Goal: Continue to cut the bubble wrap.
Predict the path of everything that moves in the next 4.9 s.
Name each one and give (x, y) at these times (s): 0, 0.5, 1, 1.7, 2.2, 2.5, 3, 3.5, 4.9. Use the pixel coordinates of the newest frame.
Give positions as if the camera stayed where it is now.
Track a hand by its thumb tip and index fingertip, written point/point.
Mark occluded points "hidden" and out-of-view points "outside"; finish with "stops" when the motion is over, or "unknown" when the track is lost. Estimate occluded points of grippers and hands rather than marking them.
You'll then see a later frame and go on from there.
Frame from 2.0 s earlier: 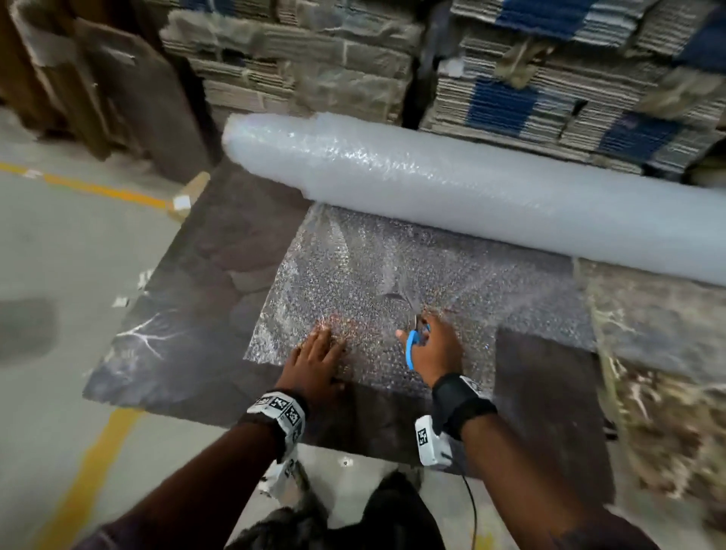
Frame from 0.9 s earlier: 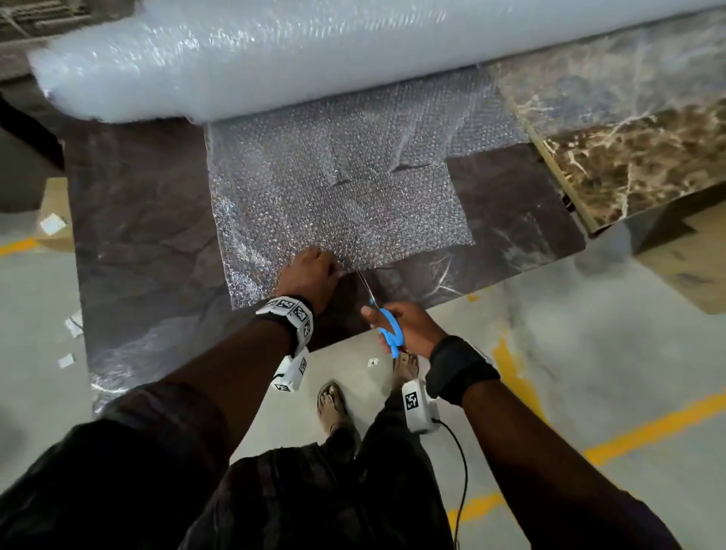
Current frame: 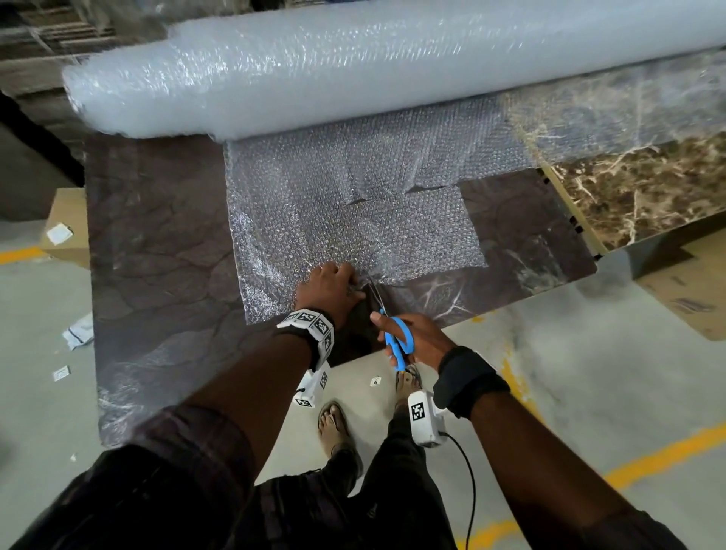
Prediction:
blue-handled scissors: (389, 324) (384, 325) (378, 313) (379, 316) (377, 301) (376, 296) (376, 295) (376, 290) (366, 267)
left hand: (363, 293)/(352, 281) (356, 278)/(348, 280) stops
right hand: (372, 316)/(380, 337) (367, 313)/(373, 335) (357, 302)/(367, 321) (359, 312)/(374, 328) (356, 289)/(365, 310) (353, 280)/(362, 301) (354, 289)/(369, 306) (356, 273)/(364, 299) (346, 255)/(355, 281)

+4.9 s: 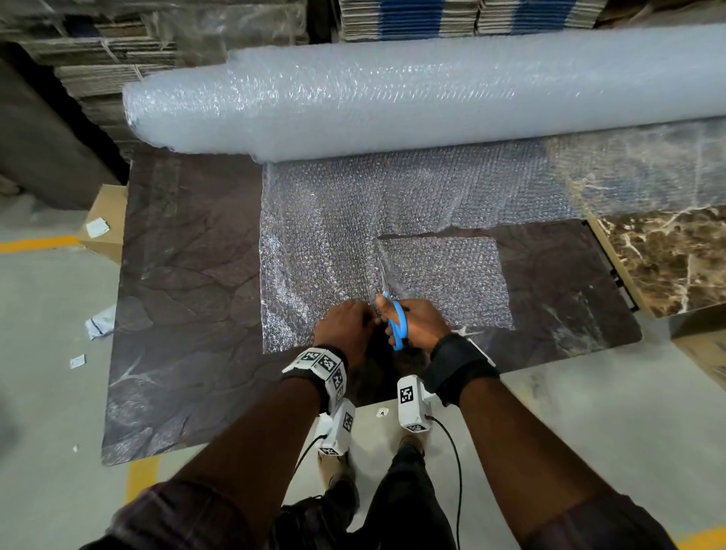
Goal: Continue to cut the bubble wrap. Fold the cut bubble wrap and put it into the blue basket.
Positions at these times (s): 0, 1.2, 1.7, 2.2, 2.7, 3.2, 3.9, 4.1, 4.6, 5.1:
blue-handled scissors: (395, 311) (395, 291) (397, 292) (393, 280) (395, 281) (399, 284) (340, 296) (340, 297) (349, 302) (349, 302)
left hand: (377, 318)/(367, 318) (377, 320)/(366, 317) (377, 320)/(369, 318) (376, 321)/(367, 319) (377, 322)/(367, 319) (365, 318)/(365, 318) (303, 329)/(307, 329) (303, 330)/(308, 330) (348, 323)/(354, 319) (413, 349)/(413, 330)
right hand: (376, 297)/(381, 322) (378, 274)/(382, 301) (382, 269)/(383, 302) (377, 259)/(380, 291) (378, 267)/(387, 291) (375, 286)/(397, 291) (346, 305)/(351, 293) (345, 311)/(355, 303) (409, 310)/(418, 304) (486, 337)/(483, 296)

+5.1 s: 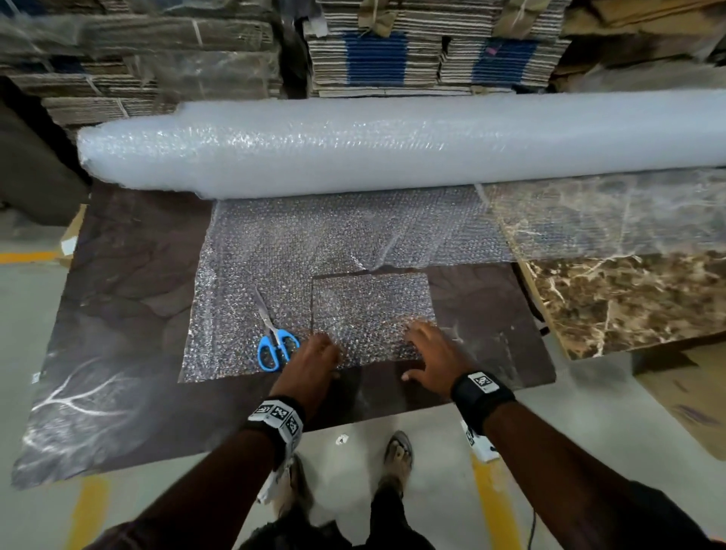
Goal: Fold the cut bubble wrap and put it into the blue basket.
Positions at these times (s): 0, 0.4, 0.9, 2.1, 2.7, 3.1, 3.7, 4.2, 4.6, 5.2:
small rectangular bubble wrap piece: (372, 318) (374, 319) (387, 327) (398, 322) (400, 328) (404, 327) (408, 326) (410, 339) (432, 363) (478, 437)
left hand: (334, 383)/(334, 365) (324, 385)/(325, 374) (343, 383)/(340, 379) (354, 323)/(345, 316) (354, 330)/(339, 316) (388, 347)/(383, 320) (396, 361)/(382, 323) (384, 364)/(378, 359) (396, 373)/(389, 367) (417, 455)/(422, 455)
right hand: (403, 373)/(406, 334) (429, 364)/(428, 355) (444, 361)/(440, 356) (439, 310)/(447, 295) (445, 313)/(452, 293) (407, 366)/(401, 318) (452, 339)/(460, 294) (458, 365)/(444, 346) (479, 368)/(474, 364) (560, 444)/(547, 437)

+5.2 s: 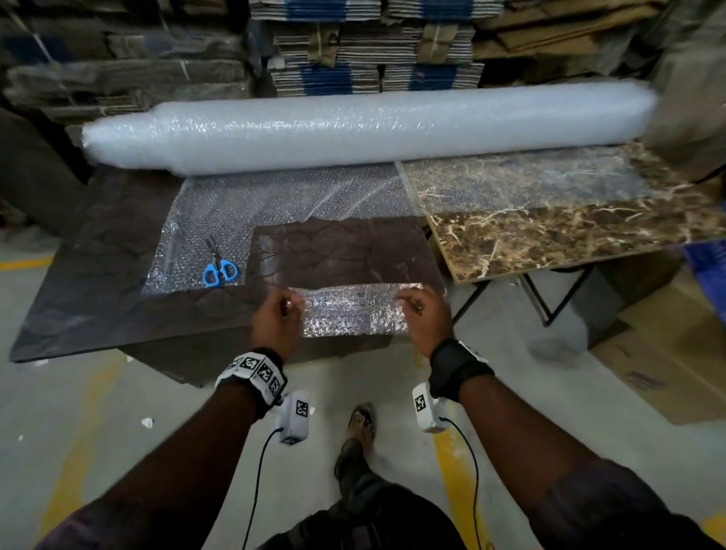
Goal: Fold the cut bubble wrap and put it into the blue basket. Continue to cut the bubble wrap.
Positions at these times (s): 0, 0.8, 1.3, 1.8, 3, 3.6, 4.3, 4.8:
small rectangular bubble wrap piece: (355, 310) (701, 456) outside outside outside outside outside outside
left hand: (298, 308)/(298, 303) (590, 420)/(596, 396) outside outside outside outside outside outside
right hand: (408, 303)/(396, 296) (685, 458)/(684, 443) outside outside outside outside outside outside

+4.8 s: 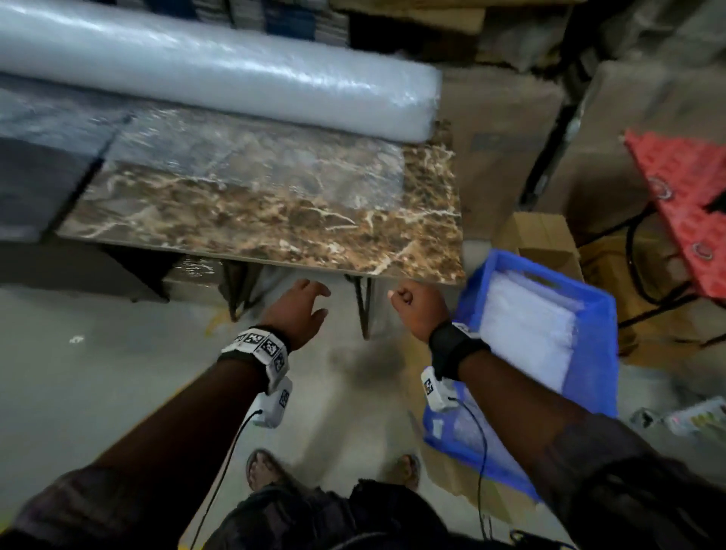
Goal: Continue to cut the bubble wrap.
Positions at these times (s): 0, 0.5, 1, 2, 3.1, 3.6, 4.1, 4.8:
left hand: (321, 312)/(323, 296) outside outside outside outside outside outside outside
right hand: (388, 296)/(395, 305) (41, 236)/(59, 243) outside outside outside outside outside outside

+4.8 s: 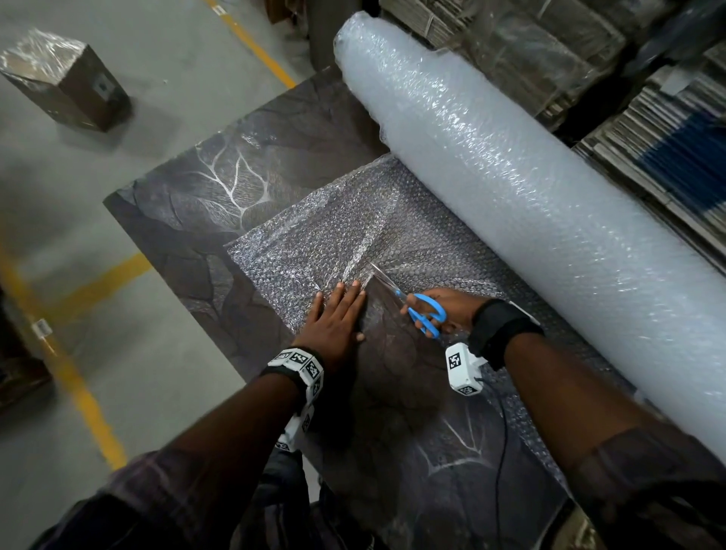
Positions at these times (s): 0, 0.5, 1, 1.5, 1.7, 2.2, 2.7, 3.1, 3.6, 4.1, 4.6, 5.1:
blue-handled scissors: (413, 305) (408, 300) (398, 294) (389, 287) (383, 280) (379, 275) (379, 275) (370, 266) (366, 263) (352, 246) (343, 236) (332, 228)
left hand: (363, 335)/(362, 290) (362, 336)/(359, 290) (361, 336)/(360, 289) (360, 339)/(359, 291) (359, 339)/(358, 291) (359, 340)/(359, 293) (357, 340)/(358, 293) (358, 342)/(358, 294) (347, 306)/(352, 288) (328, 287)/(309, 250) stops
right hand: (402, 296)/(404, 315) (398, 288)/(400, 315) (387, 289)/(395, 309) (381, 278)/(389, 306) (377, 271)/(387, 299) (378, 268)/(390, 300) (375, 270)/(385, 298) (364, 263)/(376, 289) (364, 270)/(375, 287) (353, 243)/(368, 276) (350, 245)/(362, 264) (339, 230)/(356, 264)

